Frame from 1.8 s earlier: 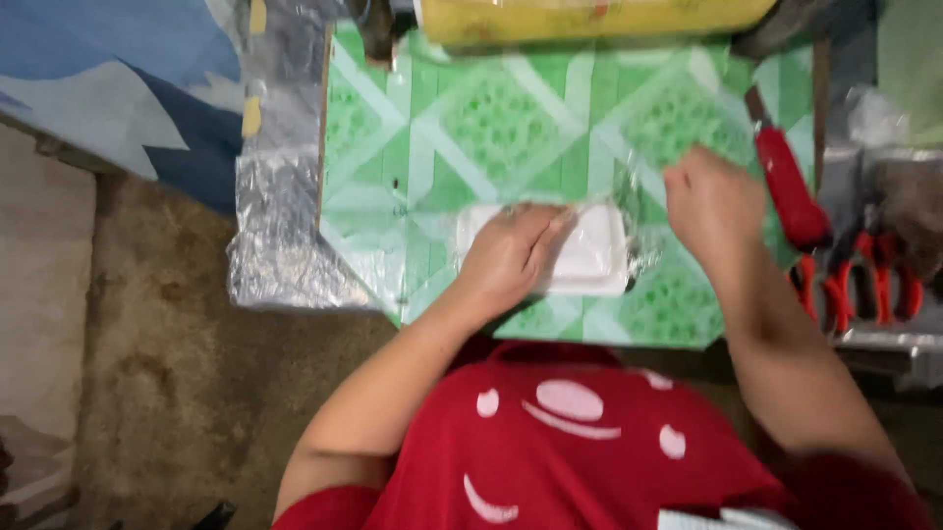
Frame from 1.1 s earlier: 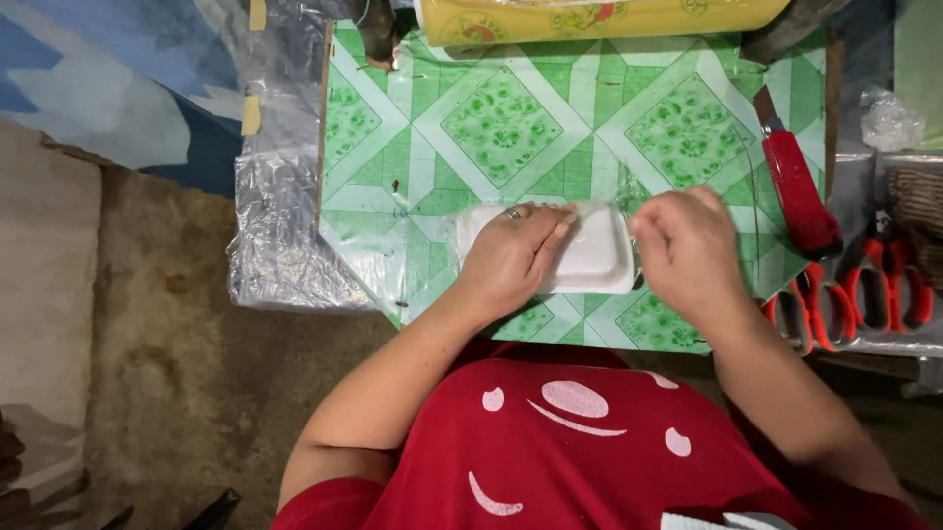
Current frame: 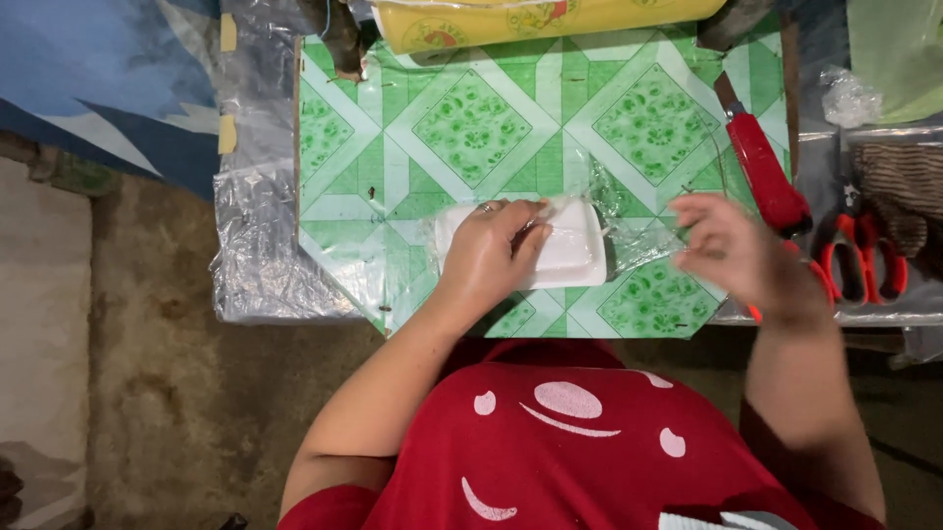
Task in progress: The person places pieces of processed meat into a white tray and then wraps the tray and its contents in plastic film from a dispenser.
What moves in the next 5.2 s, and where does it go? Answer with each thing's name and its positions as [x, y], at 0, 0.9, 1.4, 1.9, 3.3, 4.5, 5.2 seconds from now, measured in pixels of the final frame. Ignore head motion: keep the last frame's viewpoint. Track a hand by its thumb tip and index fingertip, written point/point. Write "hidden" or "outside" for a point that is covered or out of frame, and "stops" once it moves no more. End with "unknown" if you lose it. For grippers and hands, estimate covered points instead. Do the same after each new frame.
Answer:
left hand: [543, 231]/[538, 217] [543, 229]/[540, 218] [541, 233]/[541, 218] [548, 237]/[546, 219] [549, 240]/[541, 224] [547, 240]/[546, 243] [540, 247]/[551, 242]
right hand: [683, 249]/[682, 210] [717, 228]/[715, 223] [598, 229]/[608, 234] [605, 210]/[626, 223] [622, 241]/[595, 227] [615, 255]/[574, 214] [615, 279]/[596, 263]

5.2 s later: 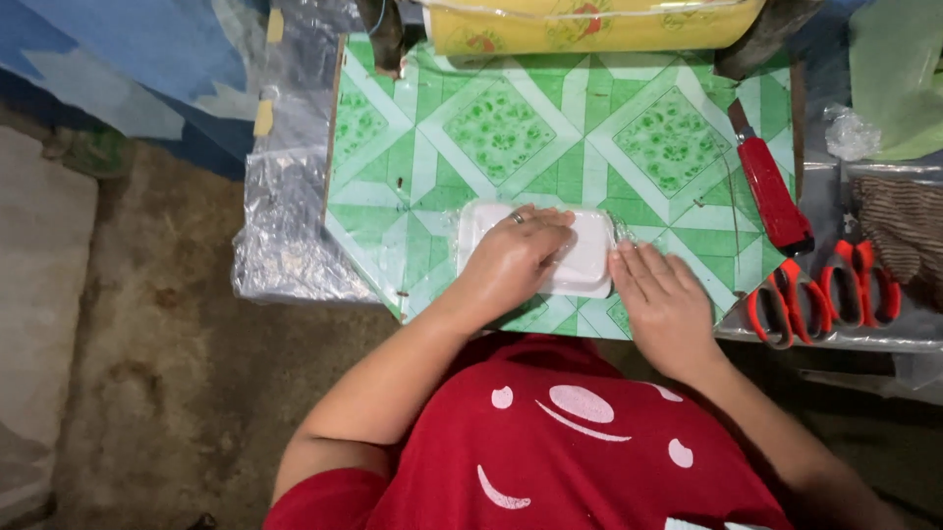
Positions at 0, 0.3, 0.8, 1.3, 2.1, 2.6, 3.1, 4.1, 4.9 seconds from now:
left hand: [562, 245]/[572, 241] [562, 253]/[567, 248] [483, 228]/[493, 225] [413, 189]/[426, 189] [511, 250]/[502, 200] [299, 213]/[323, 189] [480, 237]/[481, 220] [366, 211]/[356, 207] [377, 223]/[390, 214]
right hand: [631, 282]/[614, 265] [600, 277]/[582, 230] [556, 239]/[533, 211] [548, 238]/[533, 221] [546, 235]/[533, 224] [547, 232]/[532, 218] [544, 232]/[529, 221] [542, 234]/[528, 222] [538, 238]/[525, 226]

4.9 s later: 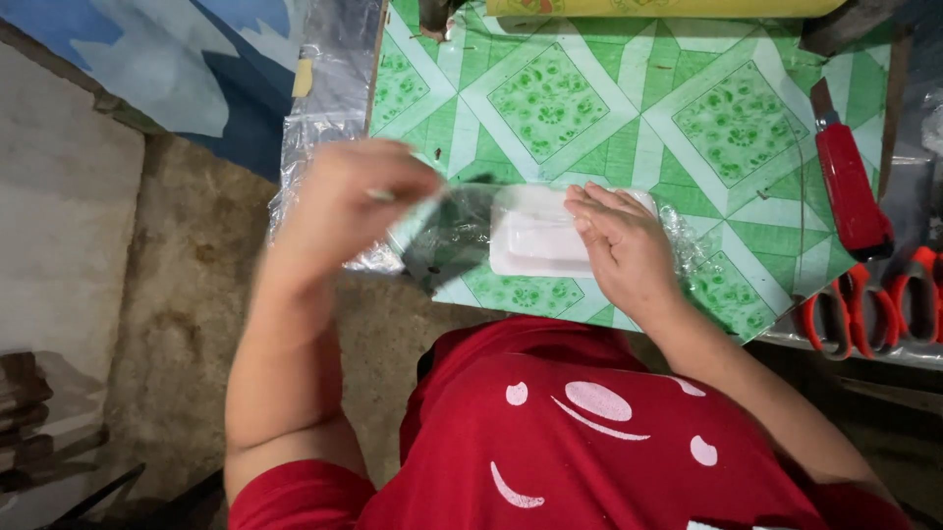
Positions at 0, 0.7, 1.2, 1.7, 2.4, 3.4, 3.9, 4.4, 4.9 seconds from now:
left hand: [411, 195]/[426, 186] [522, 224]/[503, 208] [506, 187]/[503, 200] [455, 243]/[440, 235] [423, 257]/[422, 226] [478, 216]/[483, 215] [423, 161]/[441, 182] [426, 170]/[428, 173] [551, 234]/[547, 219]

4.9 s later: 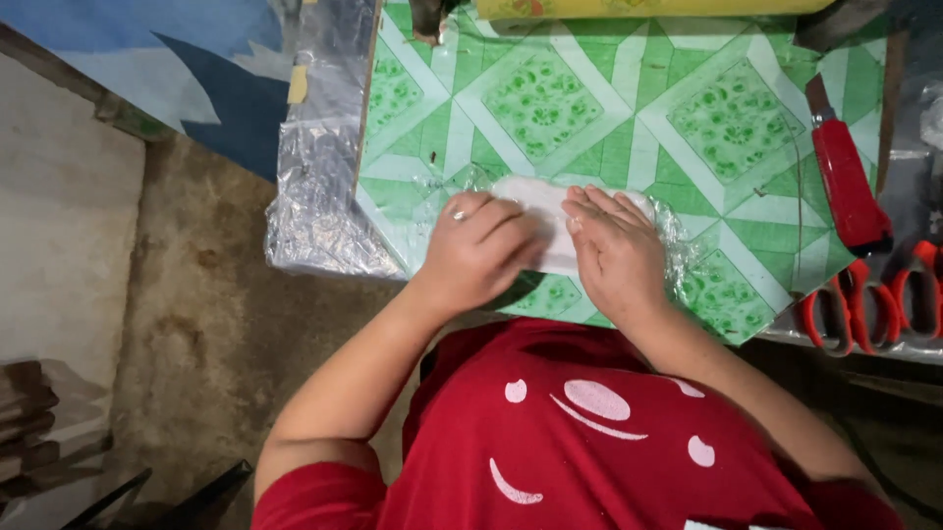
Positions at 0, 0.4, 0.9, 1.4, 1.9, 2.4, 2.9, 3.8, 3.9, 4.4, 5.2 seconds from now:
left hand: [544, 235]/[540, 221] [482, 174]/[494, 172] [470, 184]/[466, 158] [505, 207]/[517, 194] [467, 272]/[476, 262] [585, 275]/[581, 206] [610, 307]/[630, 286] [613, 249]/[615, 206] [613, 248]/[591, 187] [586, 271]/[608, 237] [650, 235]/[670, 230]
right hand: [570, 221]/[564, 204] [574, 221]/[566, 204] [572, 220]/[564, 208] [570, 223]/[564, 205] [562, 247]/[551, 222] [565, 283]/[565, 271] [645, 300]/[683, 261] [642, 224]/[628, 198] [654, 224]/[640, 204] [650, 294]/[637, 267] [894, 282]/[900, 281]

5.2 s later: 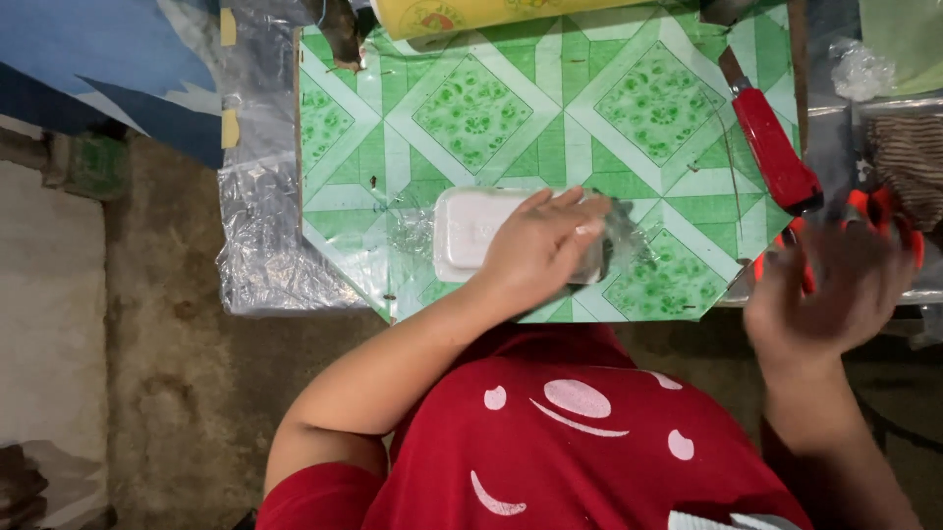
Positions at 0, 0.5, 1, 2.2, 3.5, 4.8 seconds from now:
left hand: [587, 232]/[608, 224] [596, 233]/[609, 231] [597, 236]/[613, 214] [595, 268]/[528, 178] [585, 259]/[589, 229] [538, 270]/[590, 206]
right hand: [815, 244]/[820, 242] [672, 207]/[678, 198] [858, 175]/[867, 166] [650, 189]/[634, 199] [603, 268]/[603, 262] [613, 328]/[605, 294]

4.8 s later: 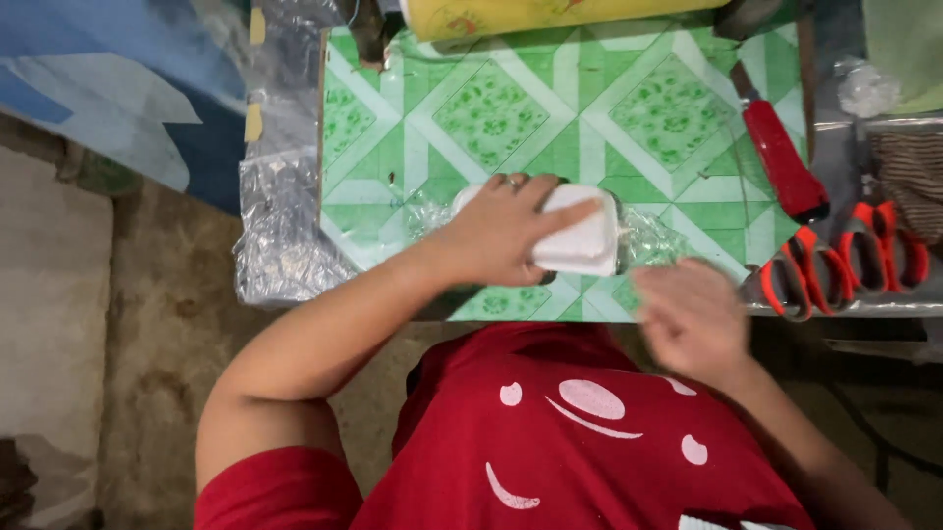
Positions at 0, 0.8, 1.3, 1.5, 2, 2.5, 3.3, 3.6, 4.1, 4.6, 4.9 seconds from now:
white tray of meat wrapped in plastic film: [536, 228] [569, 257] [591, 238] [581, 260] [578, 279] [564, 265] [567, 287] [568, 288] [562, 291] [566, 280] [563, 277]
left hand: [547, 266]/[600, 203] [548, 240]/[581, 230] [579, 183]/[629, 194] [587, 224]/[627, 233] [590, 241]/[622, 217] [558, 224]/[605, 228] [578, 260]/[613, 221] [580, 267]/[615, 223] [579, 272]/[613, 238] [564, 261]/[602, 231] [561, 255]/[596, 234]
right hand: [619, 325]/[612, 292] [629, 163]/[609, 186] [654, 155]/[651, 161] [630, 206]/[637, 163] [592, 221]/[594, 198] [649, 208]/[625, 197] [594, 223]/[583, 202] [585, 245]/[579, 218] [586, 245]/[588, 230] [617, 214]/[616, 165] [767, 74]/[770, 83]

